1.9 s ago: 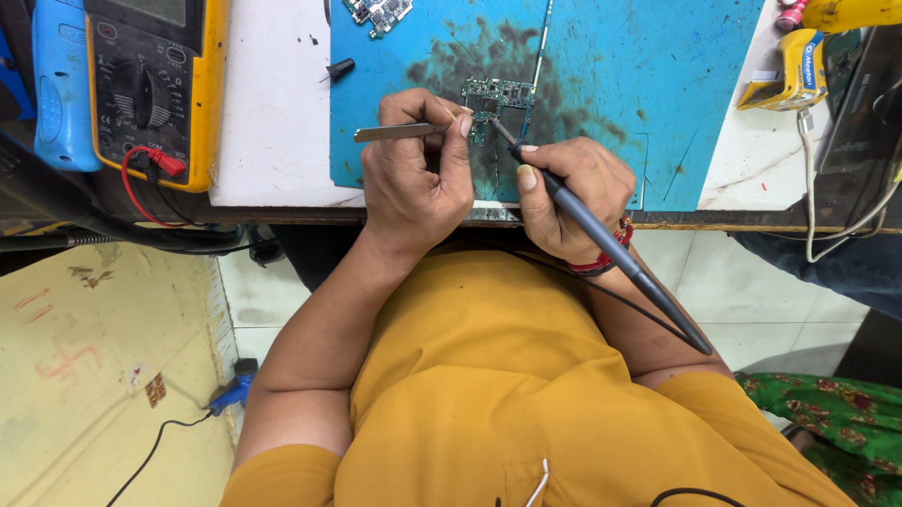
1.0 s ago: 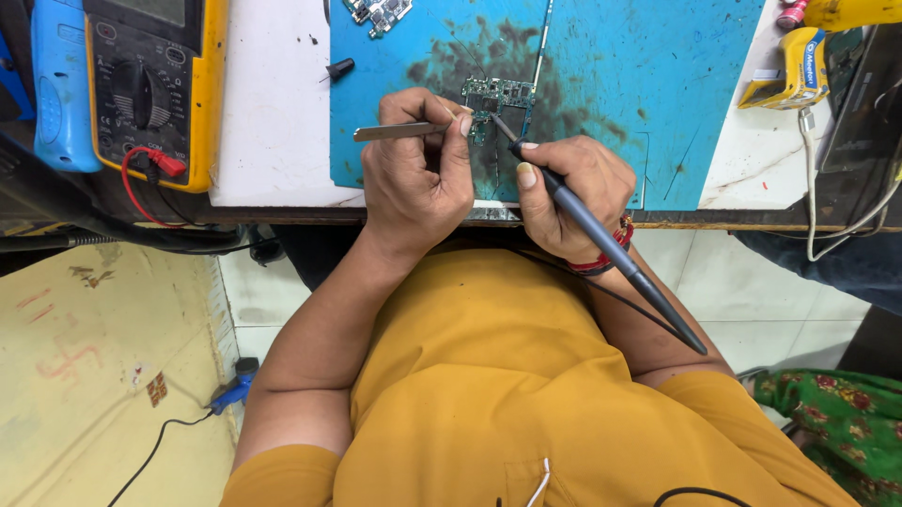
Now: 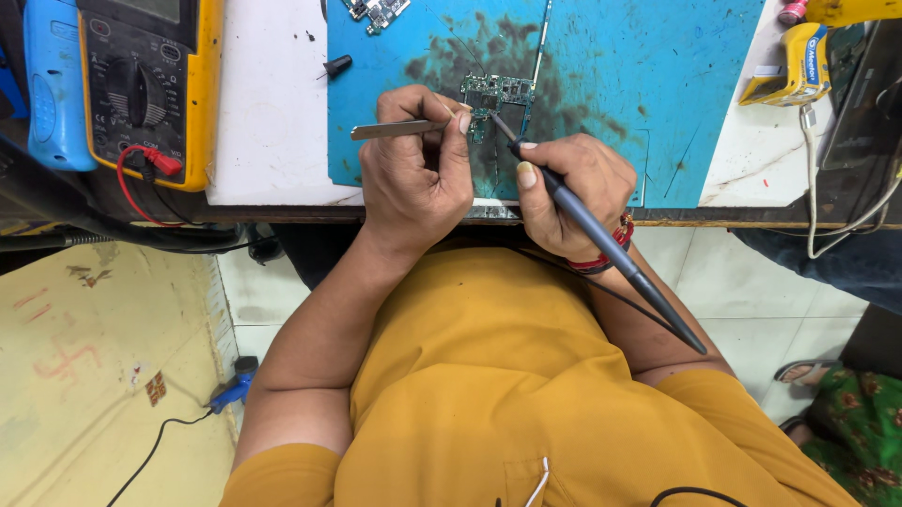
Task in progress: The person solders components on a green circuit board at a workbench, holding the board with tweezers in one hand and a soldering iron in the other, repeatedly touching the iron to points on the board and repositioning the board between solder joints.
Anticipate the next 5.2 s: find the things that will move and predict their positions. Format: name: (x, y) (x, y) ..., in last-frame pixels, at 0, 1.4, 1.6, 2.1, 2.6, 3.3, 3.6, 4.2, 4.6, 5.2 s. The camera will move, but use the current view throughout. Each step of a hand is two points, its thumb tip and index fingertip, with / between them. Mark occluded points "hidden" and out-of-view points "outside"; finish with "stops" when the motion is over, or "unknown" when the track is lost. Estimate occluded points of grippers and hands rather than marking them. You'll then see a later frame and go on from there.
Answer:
metal tweezers: (406, 128) (407, 128) (407, 127) (405, 128) (406, 130) (407, 131) (408, 130) (408, 129) (406, 125) (379, 174)
dark blue soldering iron: (591, 224) (595, 220) (595, 220) (594, 220) (595, 222) (597, 223) (598, 222) (595, 222) (558, 157) (575, 195)
left hand: (464, 115)/(440, 114) (465, 113)/(441, 112) (464, 113)/(442, 115) (462, 114)/(438, 113) (462, 114)/(438, 113) (466, 115)/(442, 115) (465, 116)/(441, 115) (464, 116)/(442, 114) (460, 109)/(438, 107) (437, 138)/(411, 130)
right hand: (524, 160)/(532, 150) (529, 156)/(538, 149) (529, 155)/(539, 150) (528, 157)/(537, 149) (528, 157)/(537, 150) (529, 159)/(539, 154) (529, 157)/(539, 152) (531, 158)/(539, 152) (523, 128)/(544, 87) (546, 124)/(570, 91)

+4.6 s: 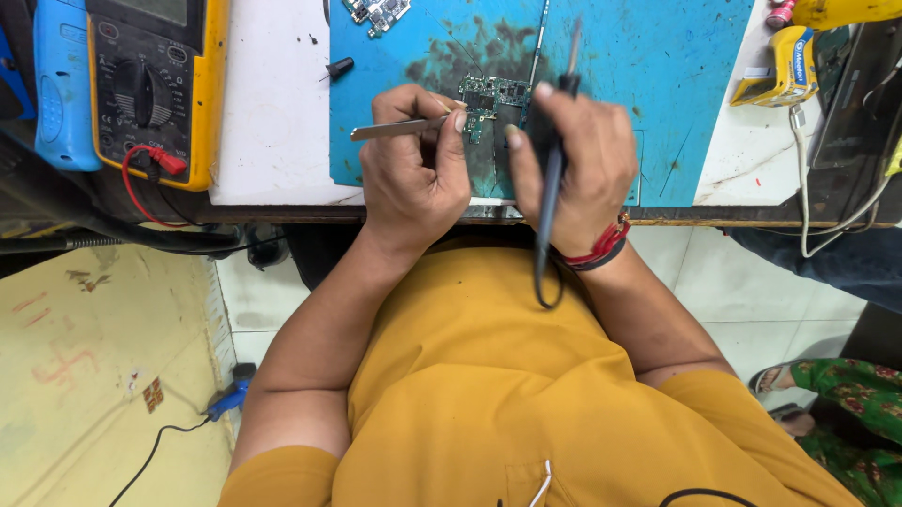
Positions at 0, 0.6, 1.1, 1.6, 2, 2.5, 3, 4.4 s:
metal tweezers: (406, 127) (380, 175) (414, 163) (429, 133) stops
dark blue soldering iron: (555, 158) (572, 195) (623, 214) (633, 210) (629, 209) stops
left hand: (459, 112)/(437, 109) (437, 139)/(411, 131) (454, 141)/(447, 138) (480, 121)/(467, 116) (478, 124)/(469, 125) stops
right hand: (520, 130)/(541, 90) (543, 126)/(566, 93) (551, 153)/(555, 142) stops

